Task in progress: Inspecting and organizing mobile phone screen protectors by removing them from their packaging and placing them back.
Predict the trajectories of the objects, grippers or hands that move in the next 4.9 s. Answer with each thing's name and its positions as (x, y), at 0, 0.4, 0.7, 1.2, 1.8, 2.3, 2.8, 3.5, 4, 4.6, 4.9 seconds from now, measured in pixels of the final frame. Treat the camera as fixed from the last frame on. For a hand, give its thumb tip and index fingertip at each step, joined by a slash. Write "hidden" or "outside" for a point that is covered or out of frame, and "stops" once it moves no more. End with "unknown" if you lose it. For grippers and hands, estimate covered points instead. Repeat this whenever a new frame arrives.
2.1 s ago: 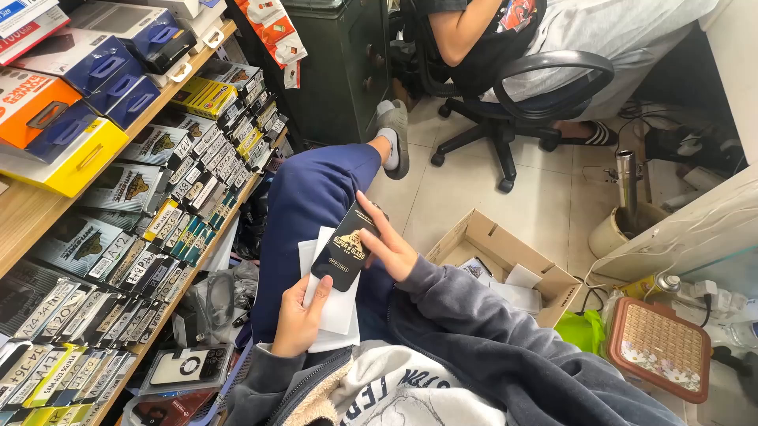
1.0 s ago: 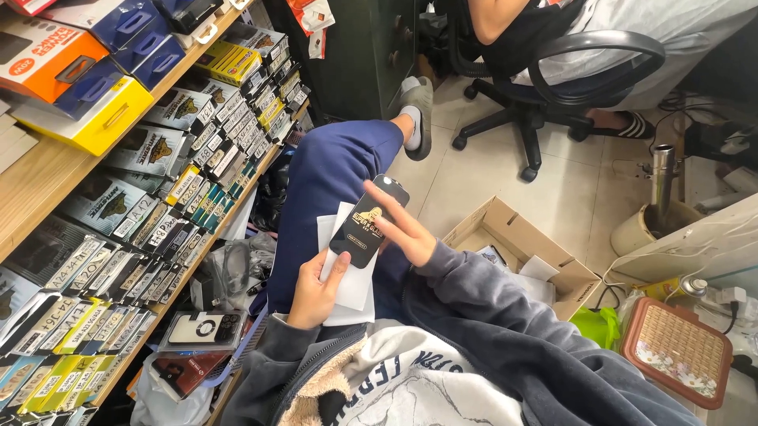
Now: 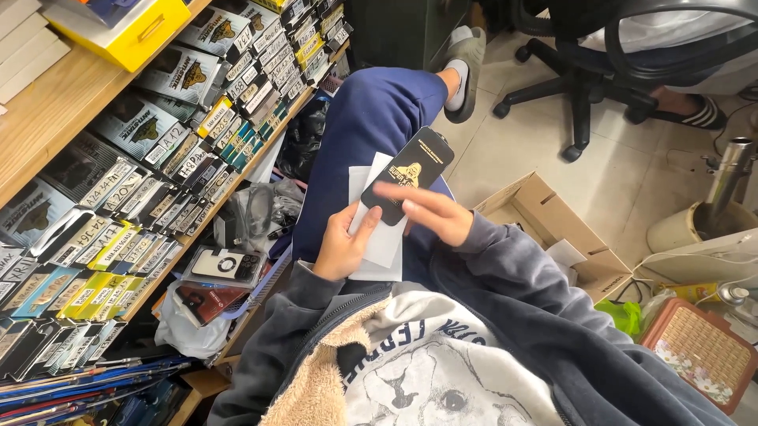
black screen protector with gold logo: (407, 175) (401, 172) (401, 171) (392, 164) (408, 178) (410, 180) (408, 178) (421, 177) (458, 141) (442, 154) (421, 167)
white protective sleeve: (371, 232) (368, 231) (368, 230) (363, 229) (372, 232) (374, 232) (371, 230) (368, 228) (367, 217) stops
left hand: (378, 207)/(375, 229) (374, 203)/(376, 227) (375, 200)/(377, 221) (358, 200)/(369, 218) (374, 207)/(374, 230) (381, 207)/(378, 231) (376, 210)/(378, 229) (375, 207)/(382, 222) (387, 211)/(390, 210) (386, 211)/(390, 211) (389, 211)/(395, 212)
right hand: (405, 202)/(378, 190) (405, 204)/(386, 172) (434, 172)/(432, 133) (398, 224)/(370, 212) (400, 213)/(374, 188) (412, 191)/(405, 146) (442, 162)/(454, 120) (437, 167)/(434, 168) (476, 147)/(474, 136) (455, 156)/(449, 148) (419, 172)/(417, 164)

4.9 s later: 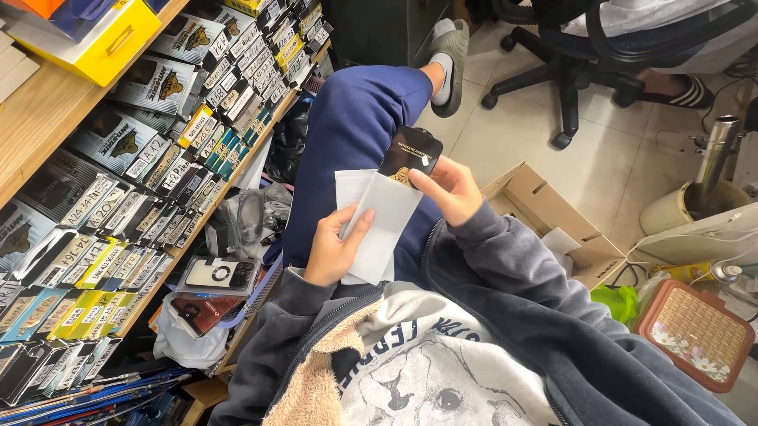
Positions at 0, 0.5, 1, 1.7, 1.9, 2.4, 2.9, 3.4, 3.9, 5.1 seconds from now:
black screen protector with gold logo: (406, 166) (390, 170) hidden hidden hidden hidden hidden hidden hidden hidden
white protective sleeve: (379, 228) (379, 222) (428, 170) (548, 254) (545, 260) hidden hidden hidden hidden hidden
white protective sleeve: (356, 219) (356, 224) (366, 224) (372, 222) (373, 222) (367, 227) (375, 234) (386, 238) (390, 237) (372, 231)
black screen protector with gold logo: hidden hidden hidden hidden hidden hidden hidden hidden (411, 169) (396, 182)
left hand: (377, 212)/(384, 213) (373, 213)/(381, 217) (362, 211)/(382, 204) (373, 213)/(391, 207) (377, 213)/(394, 206) (369, 221)/(379, 198) (379, 225)/(365, 180) (396, 235)/(391, 196) (394, 232)/(394, 226) (369, 211)/(380, 216)
right hand: (404, 171)/(401, 163) (390, 212)/(395, 157) (448, 151)/(457, 115) (564, 259)/(571, 258) (559, 263)/(570, 263) (535, 216)/(539, 214) (406, 175)/(389, 161) (401, 181)/(397, 189) (426, 158)/(418, 163) (414, 171)/(415, 134)

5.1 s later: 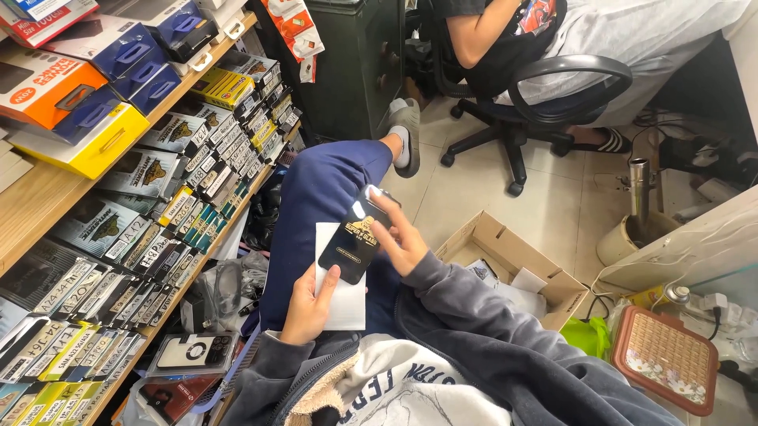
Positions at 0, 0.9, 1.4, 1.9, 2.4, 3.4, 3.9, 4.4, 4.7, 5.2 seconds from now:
black screen protector with gold logo: (359, 234) (362, 234) (359, 230) (357, 233) (357, 233) (344, 224) (355, 233) (361, 236) stops
left hand: (337, 263)/(347, 266) (337, 263)/(346, 271) (332, 259)/(342, 268) (342, 264)/(354, 276) (337, 265)/(350, 273) (314, 258)/(332, 261) (325, 258)/(341, 266) (335, 258)/(347, 268) (331, 270)/(341, 280) (336, 260)/(348, 270)
right hand: (374, 224)/(371, 192) (352, 264)/(326, 255) (348, 267)/(325, 255) (366, 235)/(359, 199) (379, 220)/(381, 181) (350, 278)/(329, 280) (374, 229)/(369, 192) (371, 227)/(362, 197) (355, 260)/(334, 244) (381, 221)/(381, 185)

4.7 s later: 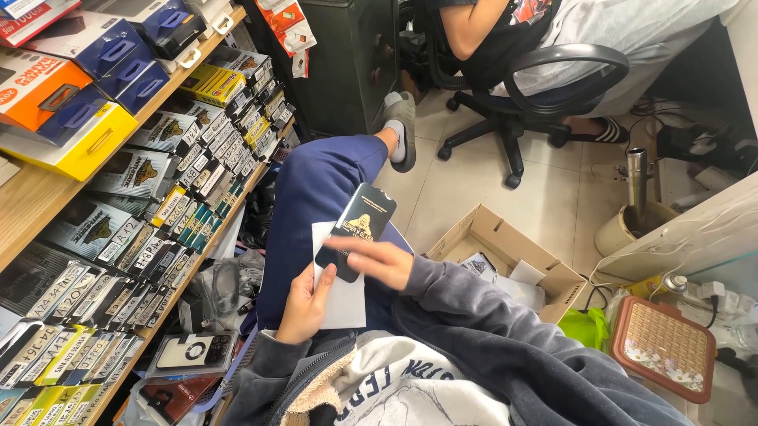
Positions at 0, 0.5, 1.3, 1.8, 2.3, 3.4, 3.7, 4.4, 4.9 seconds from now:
white protective sleeve: (340, 283) (340, 282) (332, 278) (326, 274) (336, 280) (341, 282) (337, 281) stops
black screen protector with gold logo: (356, 231) (357, 233) (344, 226) (336, 221) (350, 231) (357, 232) (351, 230) stops
left hand: (326, 268)/(337, 278) (331, 258)/(344, 268) (318, 256)/(332, 263) (312, 257)/(327, 266) (327, 258)/(339, 265) (334, 259)/(346, 270) (328, 259)/(341, 270) (313, 262)/(332, 272) (318, 257)/(336, 267)
right hand: (350, 258)/(328, 242) (376, 217)/(376, 181) (359, 235)/(336, 211) (351, 267)/(333, 271) (354, 245)/(335, 223) (361, 236)/(348, 203) (351, 248)/(335, 225) (352, 266)/(331, 267) (369, 228)/(362, 193)

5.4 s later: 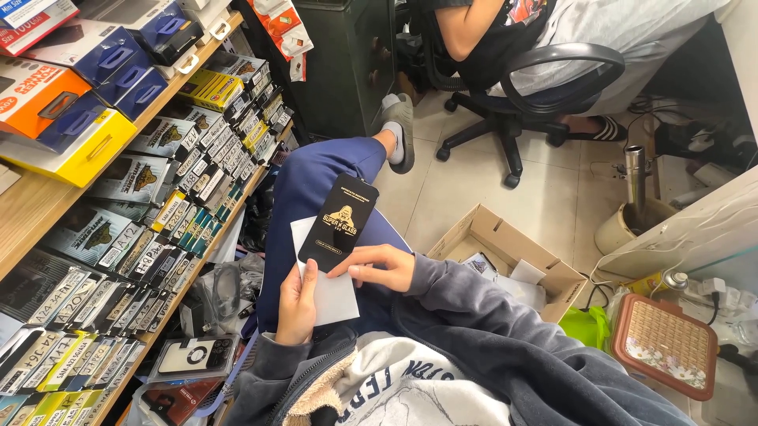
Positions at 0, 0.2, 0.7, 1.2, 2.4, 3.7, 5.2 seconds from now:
white protective sleeve: (326, 277) (326, 277) (334, 282) (336, 284) (334, 282) (335, 283) (340, 281)
black screen protector with gold logo: (338, 224) (337, 225) (351, 231) (353, 236) (351, 231) (349, 233) (400, 179)
left hand: (308, 260)/(326, 268) (307, 253)/(328, 262) (318, 261)/(334, 272) (321, 256)/(339, 268) (317, 258)/(335, 267) (319, 261)/(337, 264) (341, 265)/(341, 273)
right hand: (350, 269)/(332, 274) (363, 234)/(342, 220) (345, 264)/(320, 253) (369, 222)/(368, 186) (352, 247)/(330, 229) (367, 226)/(363, 191) (411, 190)/(409, 188)

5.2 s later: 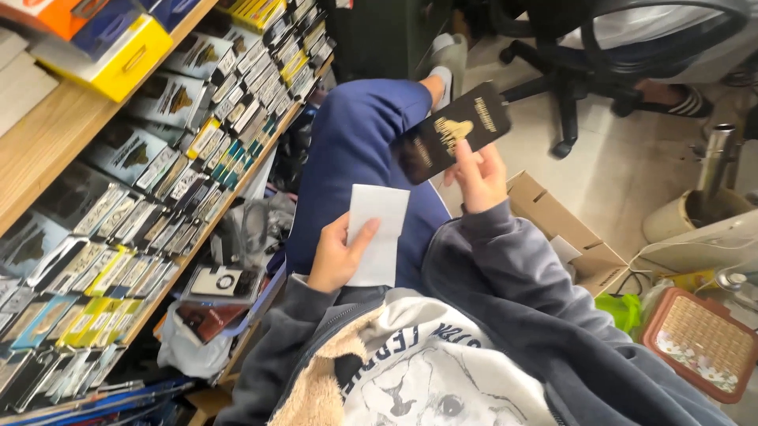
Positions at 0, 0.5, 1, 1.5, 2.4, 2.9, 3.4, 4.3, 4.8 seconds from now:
white protective sleeve: (375, 235) (377, 236) (378, 236) (384, 232) (405, 204) (409, 206) (406, 210) (400, 209) (408, 195)
black screen protector with gold logo: (451, 133) (439, 140) (423, 154) (403, 166) hidden hidden hidden hidden hidden
bunch of white sleeves: (559, 248) (559, 248) (559, 248) (559, 248) (559, 248) (559, 248) (559, 248) (538, 245) (569, 178)
left hand: (379, 219)/(376, 227) (383, 225)/(382, 225) (383, 222)/(384, 228) (386, 216)/(389, 221) (406, 186)/(408, 187) (410, 190)/(411, 192) (406, 197)/(407, 199) (400, 196)/(401, 193) (409, 180)/(412, 178)
right hand: (463, 147)/(460, 145) (448, 159)/(444, 143) (432, 164)/(426, 158) (406, 182)/(418, 133) (524, 201)/(531, 201) (536, 274)/(558, 270) (533, 273)/(536, 251) (512, 282)/(527, 279) (534, 223)/(554, 210)

